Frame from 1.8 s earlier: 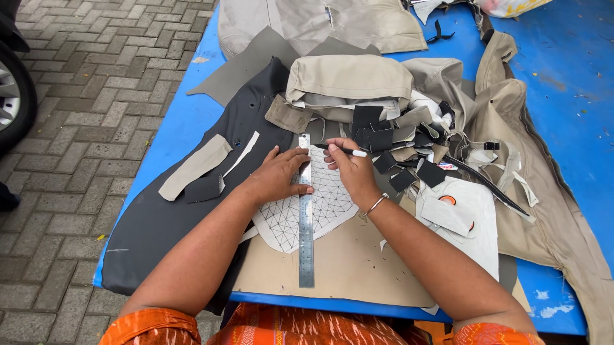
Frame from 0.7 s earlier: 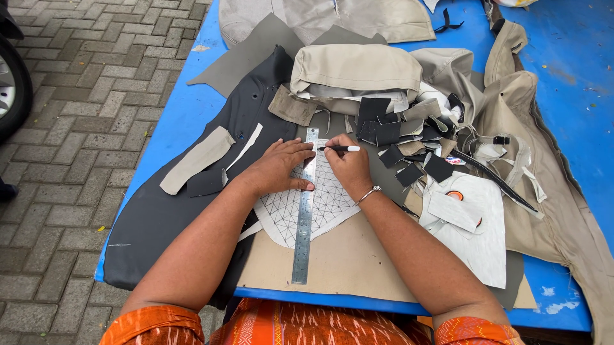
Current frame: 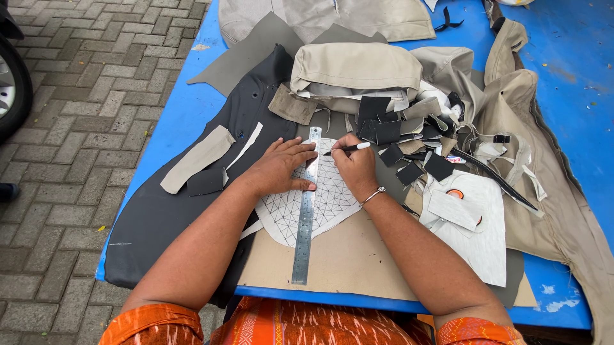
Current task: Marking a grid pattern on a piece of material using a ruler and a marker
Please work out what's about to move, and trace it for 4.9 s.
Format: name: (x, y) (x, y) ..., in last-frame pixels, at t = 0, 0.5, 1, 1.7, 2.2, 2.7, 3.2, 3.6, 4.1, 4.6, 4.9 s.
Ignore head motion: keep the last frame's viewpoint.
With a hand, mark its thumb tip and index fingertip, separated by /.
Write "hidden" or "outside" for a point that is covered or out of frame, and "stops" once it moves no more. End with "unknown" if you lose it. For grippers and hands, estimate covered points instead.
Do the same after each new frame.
steel ruler: (308, 204) (309, 206) (307, 206) (310, 208) (313, 209) (312, 209) (319, 209) (319, 210) (321, 211) (319, 212) (317, 216)
black marker with white end: (347, 149) (346, 150) (341, 154) (358, 159) (352, 162) (361, 161) stops
left hand: (319, 189)/(317, 155) (322, 191)/(320, 156) (320, 192)/(320, 157) (324, 193)/(323, 158) (326, 194)/(325, 159) (325, 194)/(325, 160) (332, 194)/(330, 159) (332, 195)/(330, 161) (333, 196)/(330, 162) (333, 197)/(330, 163) (330, 201)/(330, 166)
right hand: (336, 150)/(335, 151) (335, 151)/(333, 150) (333, 153)/(332, 152) (344, 159)/(342, 157) (341, 159)/(340, 157) (347, 160)/(346, 162) (350, 156)/(349, 156) stops

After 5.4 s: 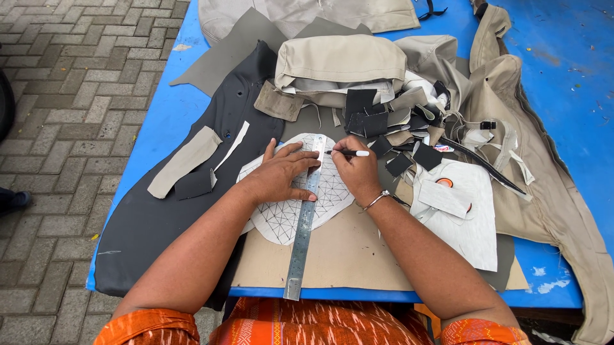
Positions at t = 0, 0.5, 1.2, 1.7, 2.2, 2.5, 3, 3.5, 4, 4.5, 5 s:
steel ruler: (307, 216) (306, 216) (308, 217) (313, 217) (315, 218) (316, 218) (322, 219) (321, 219) (323, 219) (329, 219) hidden
black marker with white end: (347, 152) (345, 154) (355, 151) (352, 153) (349, 156) (362, 151) (359, 152) (355, 154) (368, 146) stops
left hand: (321, 201)/(319, 163) (320, 202)/(319, 163) (323, 202)/(321, 164) (326, 202)/(324, 165) (329, 202)/(325, 165) (330, 202)/(327, 164) (335, 202)/(331, 167) (333, 203)/(331, 166) (337, 202)/(334, 166) (341, 201)/(337, 166) unknown
right hand: (336, 150)/(336, 149) (334, 151)/(334, 150) (344, 151)/(342, 154) (342, 151)/(341, 153) (339, 155)/(340, 155) (350, 151)/(348, 155) (349, 153)/(347, 156) (344, 156)/(344, 159) (355, 151)/(352, 153) stops

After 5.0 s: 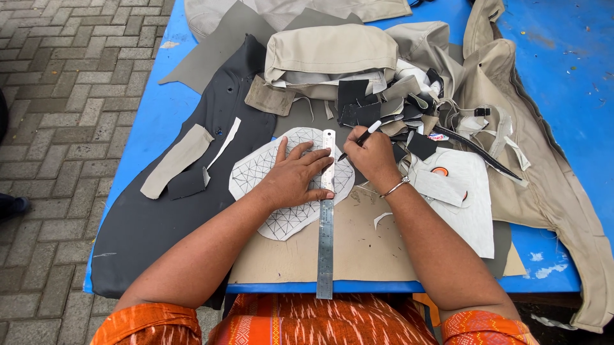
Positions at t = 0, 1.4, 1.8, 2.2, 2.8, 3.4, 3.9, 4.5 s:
steel ruler: hidden (326, 213) (329, 214) (331, 214) (333, 214) (319, 209) (314, 209) (305, 206)
black marker with white end: (361, 140) (351, 147) (363, 140) (360, 142) (359, 141) (354, 139) (348, 139) (348, 140)
right hand: (350, 143)/(347, 146) (340, 153)/(339, 155) (352, 145)/(351, 146) (351, 145)/(349, 146) (350, 147)/(348, 149) (340, 139)/(339, 137) stops

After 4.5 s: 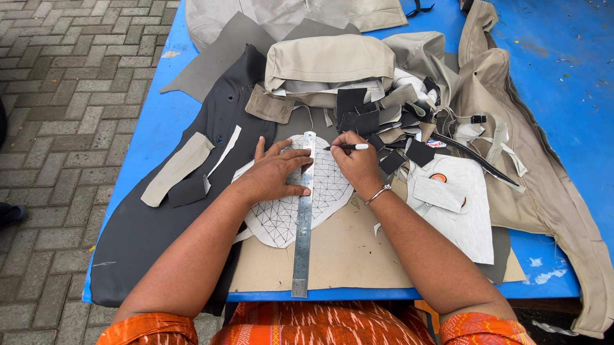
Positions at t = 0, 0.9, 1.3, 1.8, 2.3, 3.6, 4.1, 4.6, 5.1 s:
steel ruler: (305, 213) (309, 216) (303, 212) (304, 211) (306, 211) (309, 201) (315, 166) (322, 158) (316, 179)
black marker with white end: (346, 147) (352, 148) (345, 146) (341, 146) (340, 145) (341, 140) (326, 173) (332, 163) (341, 142)
left hand: (314, 194)/(311, 160) (320, 196)/(318, 164) (313, 192)/(310, 159) (314, 192)/(311, 159) (315, 193)/(313, 160) (308, 180)/(297, 152) (303, 163)/(280, 142) (307, 176)/(294, 150) (300, 157)/(293, 137)
right hand: (335, 146)/(334, 145) (339, 147)/(338, 149) (332, 145)/(332, 142) (330, 145)/(330, 142) (328, 145)/(329, 142) (327, 133)/(323, 127) (324, 180)/(320, 157) (328, 171)/(328, 147) (325, 132)/(321, 124)

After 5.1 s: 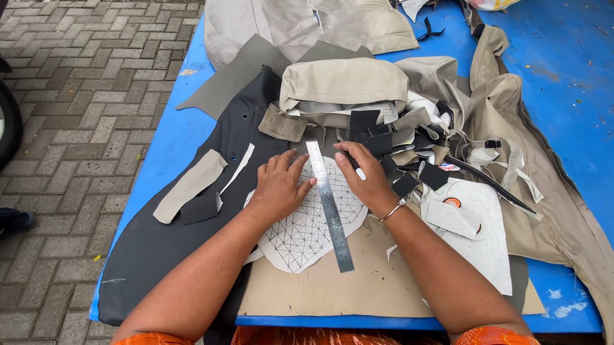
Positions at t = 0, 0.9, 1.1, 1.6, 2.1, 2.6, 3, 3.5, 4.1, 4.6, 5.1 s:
steel ruler: (328, 199) (305, 205) (306, 205) (309, 206) (309, 206) (321, 205) (334, 186) (349, 168) (340, 192) (321, 195) (322, 195)
black marker with white end: (354, 164) (344, 163) (344, 163) (342, 165) (343, 171) (351, 161) (338, 188) (349, 171) (335, 185) (347, 161) (342, 154)
white grid-marked material piece: (306, 213) (306, 212) (306, 212) (306, 212) (306, 212) (306, 212) (300, 212) (304, 190) (312, 181) (316, 182) (318, 182)
left hand: (313, 177)/(305, 156) (311, 204)/(309, 172) (311, 204)/(309, 172) (312, 205)/(310, 172) (314, 204)/(310, 173) (318, 193)/(315, 173) (316, 194)/(298, 165) (278, 162)/(289, 138) (288, 184)/(285, 164) (298, 201)/(294, 179) (306, 190)/(295, 167)
right hand: (339, 153)/(335, 145) (333, 163)/(331, 159) (332, 163)/(330, 159) (330, 164)/(328, 160) (330, 170)/(328, 170) (340, 159)/(339, 155) (333, 195)/(337, 169) (357, 173)/(349, 151) (337, 188)/(332, 169) (332, 155)/(328, 152) (330, 151)/(321, 149)

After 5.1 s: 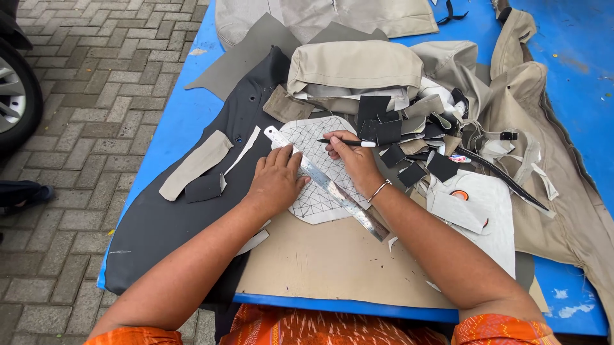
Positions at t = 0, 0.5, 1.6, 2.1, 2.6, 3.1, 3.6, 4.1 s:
steel ruler: (325, 183) (329, 187) (321, 199) (323, 198) (324, 197) (324, 198) (317, 203) (318, 202)
black marker with white end: (347, 142) (357, 173) (339, 158) (338, 161) (336, 163) (337, 167) (342, 169) (334, 170)
white grid-marked material piece: (321, 170) (320, 170) (321, 183) stops
left hand: (309, 176)/(299, 154) (308, 178)/(306, 155) (311, 188)/(300, 161) (313, 186)/(300, 162) (315, 185)/(301, 162) (314, 186)/(300, 162) (308, 190)/(296, 165) (310, 189)/(297, 164)
right hand: (335, 138)/(326, 136) (351, 173)/(356, 148) (326, 158)/(325, 154) (325, 162)/(323, 159) (322, 164)/(321, 161) (325, 166)/(325, 166) (327, 166)/(327, 168) (320, 169)/(321, 168)

